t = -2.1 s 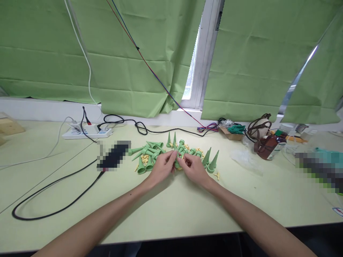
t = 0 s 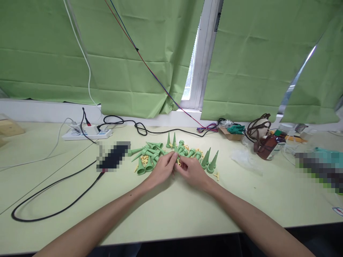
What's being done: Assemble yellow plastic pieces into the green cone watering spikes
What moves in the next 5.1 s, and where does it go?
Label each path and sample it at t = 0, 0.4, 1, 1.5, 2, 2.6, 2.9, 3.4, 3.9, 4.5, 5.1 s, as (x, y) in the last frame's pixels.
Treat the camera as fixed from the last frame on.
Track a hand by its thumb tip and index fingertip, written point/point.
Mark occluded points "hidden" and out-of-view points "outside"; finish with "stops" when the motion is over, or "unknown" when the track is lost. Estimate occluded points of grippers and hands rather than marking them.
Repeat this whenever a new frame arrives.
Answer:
green cone watering spike: hidden (173, 157) (176, 178) (173, 179) stops
left hand: (179, 154)/(177, 164) (176, 152)/(170, 160) (179, 166)/(180, 164) (176, 166)/(178, 170) (178, 161)/(178, 162) (179, 162)/(179, 165) (179, 163)/(179, 166) (177, 161)/(178, 163) (179, 162)/(179, 164) (178, 162)/(179, 163) (176, 158)/(179, 161)
right hand: (177, 165)/(184, 169) (177, 162)/(184, 166) (185, 152)/(189, 161) (182, 156)/(185, 163) (180, 166)/(179, 168) (180, 170)/(179, 170) (180, 168)/(179, 170) (182, 156)/(182, 158) (180, 157)/(180, 161) (181, 156)/(178, 159) (182, 155)/(180, 156)

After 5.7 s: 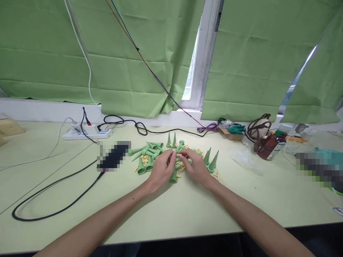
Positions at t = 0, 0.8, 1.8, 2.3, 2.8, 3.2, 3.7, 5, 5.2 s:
green cone watering spike: (173, 176) (173, 176) (175, 175) (174, 170) (173, 156) (174, 153) stops
left hand: (176, 154)/(175, 162) (176, 155)/(175, 161) (179, 167)/(176, 173) (178, 171)/(180, 170) (177, 159)/(177, 148) (176, 154)/(174, 148) (173, 152)/(171, 146) (178, 154)/(177, 157) (179, 154)/(177, 158)

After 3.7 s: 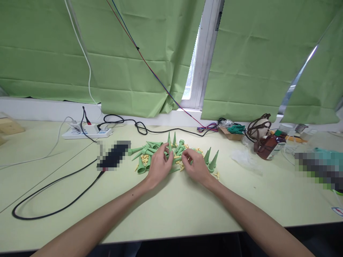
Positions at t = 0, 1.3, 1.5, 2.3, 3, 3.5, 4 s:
left hand: (173, 151)/(171, 145) (178, 153)/(177, 157) (179, 153)/(177, 157) (177, 152)/(175, 157) (178, 152)/(175, 157) (179, 153)/(177, 158) (180, 154)/(178, 160)
right hand: (184, 156)/(182, 160) (182, 155)/(180, 159) (182, 155)/(180, 159) (180, 155)/(178, 157) (180, 155)/(178, 158) (180, 155)/(181, 161) (181, 153)/(189, 164)

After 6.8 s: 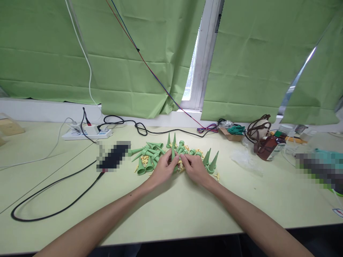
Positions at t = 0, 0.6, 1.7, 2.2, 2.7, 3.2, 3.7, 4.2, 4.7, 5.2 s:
right hand: (181, 155)/(187, 167) (179, 157)/(178, 160) (180, 156)/(187, 166) (180, 156)/(180, 162) (178, 159)/(179, 162) (179, 159)/(180, 166) (179, 158)/(183, 167) (180, 157)/(186, 168) (180, 156)/(186, 167) (178, 160)/(178, 162)

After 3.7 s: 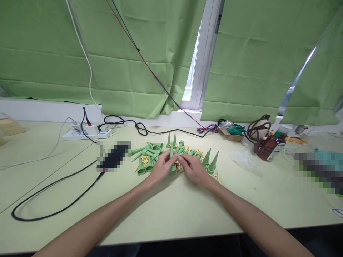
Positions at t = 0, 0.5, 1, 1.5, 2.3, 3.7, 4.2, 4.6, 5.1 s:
right hand: (179, 158)/(182, 167) (180, 157)/(186, 168) (180, 156)/(186, 167) (178, 160)/(177, 162) (179, 160)/(179, 166) (179, 162)/(178, 164) (179, 161)/(178, 165) stops

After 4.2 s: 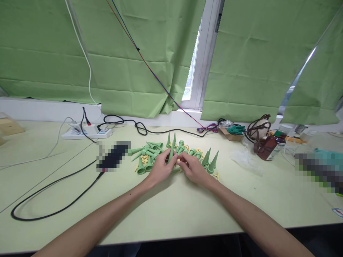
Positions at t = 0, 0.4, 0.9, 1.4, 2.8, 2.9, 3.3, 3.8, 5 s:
green cone watering spike: (171, 155) (171, 155) (172, 155) (171, 155) (172, 157) (172, 157) (172, 157) (172, 162) (172, 162)
left hand: (178, 155)/(175, 161) (179, 154)/(175, 161) (179, 154)/(176, 161) (180, 153)/(176, 159) (179, 155)/(176, 161) (179, 156)/(176, 161) (179, 156)/(174, 162) (174, 150)/(176, 160) (174, 147)/(176, 159)

